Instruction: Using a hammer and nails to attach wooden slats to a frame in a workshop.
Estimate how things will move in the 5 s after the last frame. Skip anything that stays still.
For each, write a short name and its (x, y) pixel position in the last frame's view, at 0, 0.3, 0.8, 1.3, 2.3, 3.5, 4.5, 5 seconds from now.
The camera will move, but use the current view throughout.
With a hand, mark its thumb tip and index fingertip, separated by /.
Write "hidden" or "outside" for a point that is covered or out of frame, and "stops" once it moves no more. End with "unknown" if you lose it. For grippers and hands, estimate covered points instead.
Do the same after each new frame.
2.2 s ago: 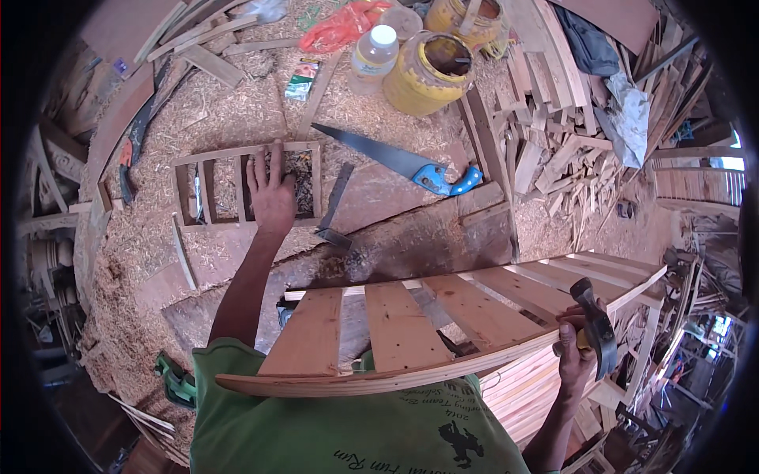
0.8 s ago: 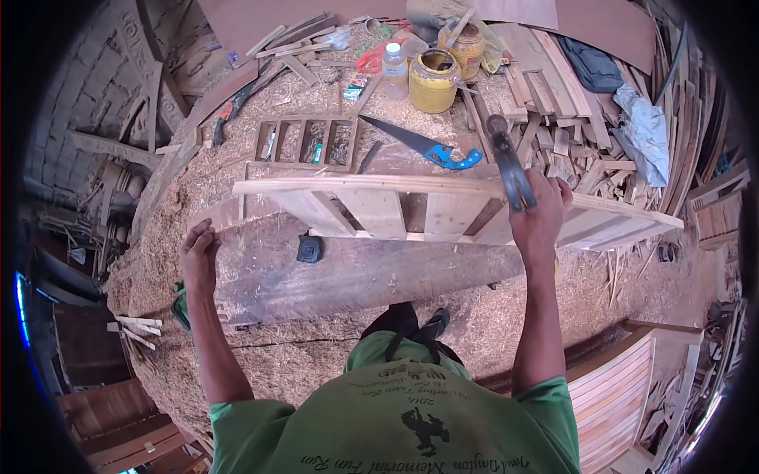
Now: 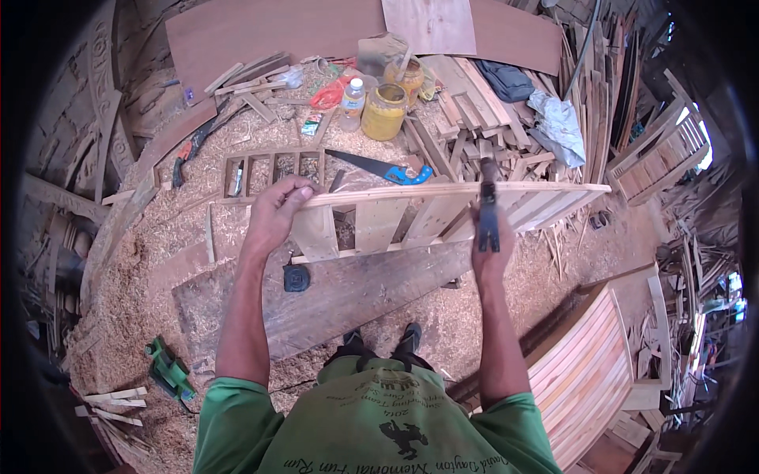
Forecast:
claw hammer with yellow and black handle: (487, 211) (397, 235) (349, 204) (348, 180) (340, 187) (352, 241) (366, 199) (363, 188)
slatted wooden panel with curved rail: (427, 216) (445, 215) (450, 214) (447, 214) (432, 210) (436, 215) (439, 209) (441, 207)
left hand: (305, 190)/(311, 190) (312, 192)/(318, 188) (314, 197)/(316, 189) (318, 197)/(319, 189) (319, 207)/(320, 191) stops
right hand: (471, 216)/(480, 202) (396, 260)/(407, 230) (364, 228)/(353, 181) (361, 220)/(352, 171) (357, 216)/(355, 168) (347, 253)/(357, 231) (375, 224)/(384, 183) (371, 218)/(378, 177)

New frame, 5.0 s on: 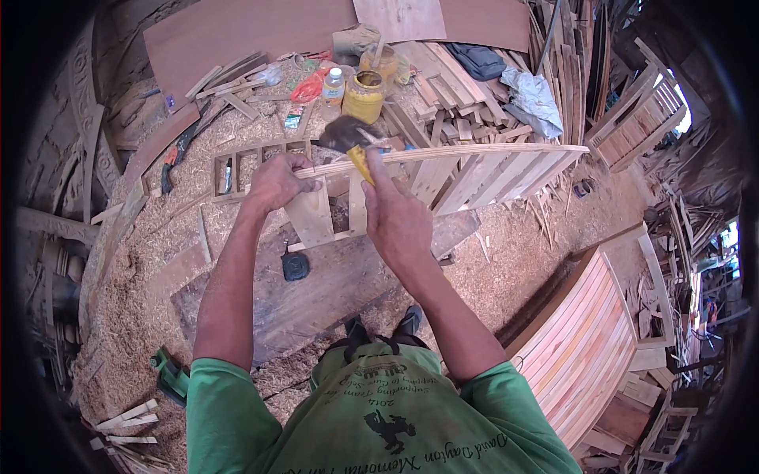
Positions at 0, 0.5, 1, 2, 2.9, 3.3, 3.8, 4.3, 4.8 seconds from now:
claw hammer with yellow and black handle: (359, 161) (354, 173) (340, 148) (365, 128) (348, 171) (407, 138) (423, 143) (395, 133) (380, 130)
slatted wooden panel with curved rail: (432, 179) (431, 180) (432, 180) (375, 190) (426, 187) (386, 198) (379, 208) (467, 168) (467, 168)
left hand: (316, 188)/(305, 175) (318, 190)/(306, 175) (324, 190)/(314, 173) (322, 190)/(304, 138) (317, 201)/(290, 144) (313, 212)/(311, 178) (294, 180)/(294, 180) (287, 181)/(288, 169) (268, 172)/(268, 165)
right hand: (369, 188)/(373, 150) (367, 197)/(369, 156) (374, 174)/(365, 124) (372, 175)/(370, 128) (367, 191)/(355, 152) (400, 148)/(407, 130) (411, 151)/(425, 138) (389, 145)/(407, 126) (376, 142)/(389, 124)

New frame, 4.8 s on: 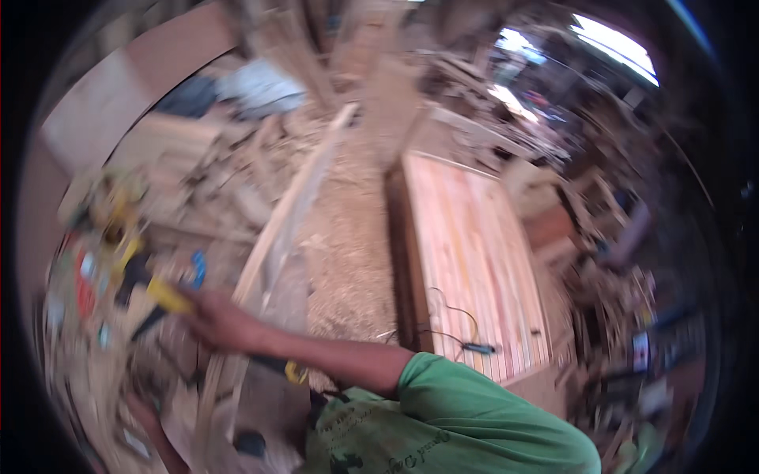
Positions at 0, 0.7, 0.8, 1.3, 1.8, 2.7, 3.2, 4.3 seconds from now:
claw hammer with yellow and black handle: (170, 297) (176, 268) (182, 260) (191, 440) (201, 411) (221, 413) (209, 428) (209, 415)
slatted wooden panel with curved rail: (270, 255) (232, 350) (231, 346) (253, 324) (259, 331) (254, 332) (248, 332) (235, 380)
left hand: (138, 387)/(131, 379) (179, 442)/(177, 431) (177, 437)/(174, 423) (189, 435)/(184, 426) (196, 436)/(183, 428) (201, 435)/(182, 429) (203, 431)/(179, 425) (198, 432)/(144, 424)
right hand: (180, 316)/(170, 278) (177, 288)/(165, 263) (186, 294)/(173, 258) (230, 420)/(181, 425) (239, 405)/(189, 405) (247, 401)/(202, 400) (242, 417)/(194, 424) (233, 434)/(190, 439)

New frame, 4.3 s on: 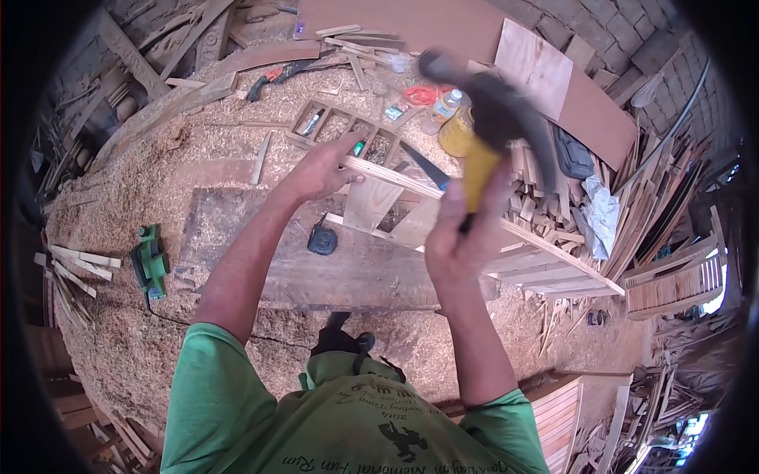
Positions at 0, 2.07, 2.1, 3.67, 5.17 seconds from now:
claw hammer with yellow and black handle: (480, 166) (494, 422) (500, 418) (594, 453) (596, 433)
slatted wooden panel with curved rail: (421, 219) (566, 272) (574, 273) (629, 423) (621, 403)
left hand: (359, 181)/(366, 129) (579, 241)/(571, 230) (587, 248)/(579, 237) (671, 381)/(651, 395) (645, 359)/(640, 352)
right hand: (438, 189)/(471, 144) (493, 417)/(489, 419) (498, 412)/(494, 415) (587, 455)/(591, 450) (598, 425)/(600, 422)

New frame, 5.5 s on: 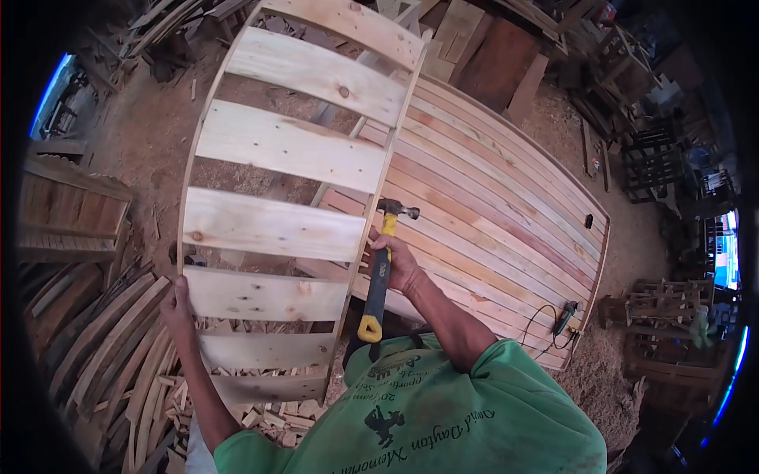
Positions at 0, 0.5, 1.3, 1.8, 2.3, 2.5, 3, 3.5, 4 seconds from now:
claw hammer with yellow and black handle: (387, 232) (403, 235) (455, 174) (441, 151) (427, 149) stops
slatted wooden panel with curved rail: (279, 223) (338, 214) (364, 156) (349, 168) (345, 174) (348, 170) (354, 163) (331, 159) (326, 158)
left hand: (180, 279)/(192, 295) (273, 288)/(267, 288) (334, 222)/(322, 217) (309, 211)/(295, 212) (316, 208)/(302, 212) (321, 207)/(303, 210) (254, 350)/(252, 339) (249, 269)/(243, 269) (251, 258)/(242, 260)
right hand: (374, 244)/(356, 228) (387, 230)/(387, 230) (446, 177)/(447, 165) (444, 161)/(440, 148) (376, 120)/(377, 106) (377, 114)/(388, 91) (373, 118)/(385, 95) (394, 65)/(401, 51) (381, 69)/(391, 52)

